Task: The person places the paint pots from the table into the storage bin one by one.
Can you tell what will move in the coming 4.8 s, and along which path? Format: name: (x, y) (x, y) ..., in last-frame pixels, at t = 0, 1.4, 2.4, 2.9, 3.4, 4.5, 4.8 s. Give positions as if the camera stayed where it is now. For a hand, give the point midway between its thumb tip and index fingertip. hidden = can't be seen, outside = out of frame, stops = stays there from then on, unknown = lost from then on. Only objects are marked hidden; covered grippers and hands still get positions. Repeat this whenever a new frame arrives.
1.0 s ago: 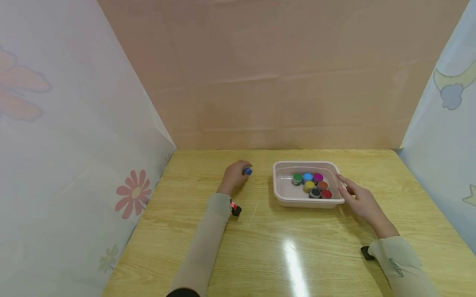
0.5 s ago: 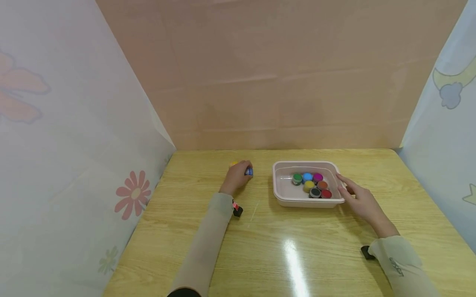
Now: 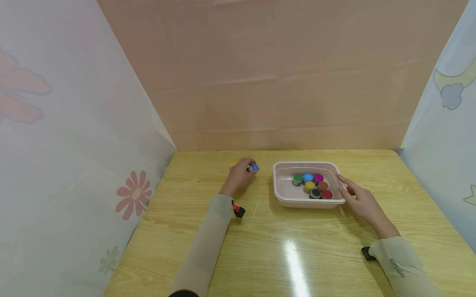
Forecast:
blue paint pot: (253, 168) (282, 169) (296, 180) (299, 184) stops
left hand: (260, 168) (289, 169) (303, 181) (307, 185) stops

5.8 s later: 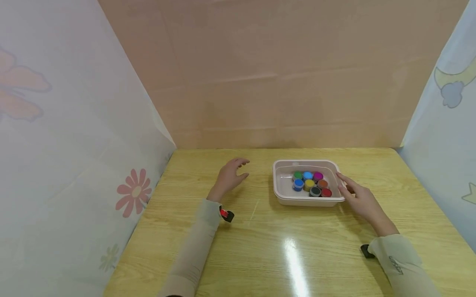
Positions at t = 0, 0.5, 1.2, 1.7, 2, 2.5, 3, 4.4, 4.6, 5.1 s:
yellow paint pot: (232, 178) (232, 178) (232, 178) (233, 173) (235, 170) (242, 168) (256, 169) (291, 183) (294, 185) (299, 190)
left hand: (252, 169) (239, 178) (240, 179) (241, 173) (244, 169) (251, 168) (264, 169) (301, 186) (303, 187) (308, 192)

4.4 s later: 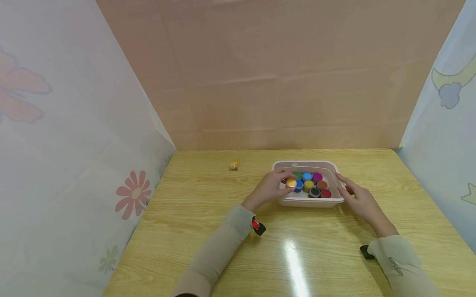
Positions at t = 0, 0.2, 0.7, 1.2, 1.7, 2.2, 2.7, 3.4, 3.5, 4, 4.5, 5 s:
yellow paint pot: (291, 184) (293, 186) (298, 191) stops
left hand: (300, 187) (303, 188) (308, 193) (309, 194) (309, 195) (306, 182) (253, 151) (234, 166) (234, 166) (236, 168) (235, 167) (241, 161)

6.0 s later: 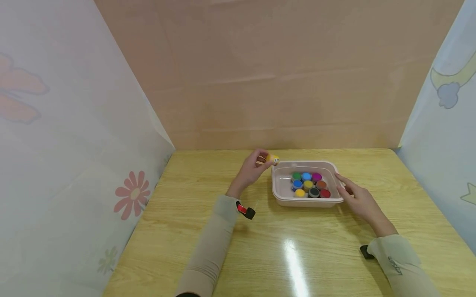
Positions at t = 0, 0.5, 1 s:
yellow paint pot: (273, 159) (280, 166) (284, 170)
left hand: (276, 159) (285, 165) (290, 172)

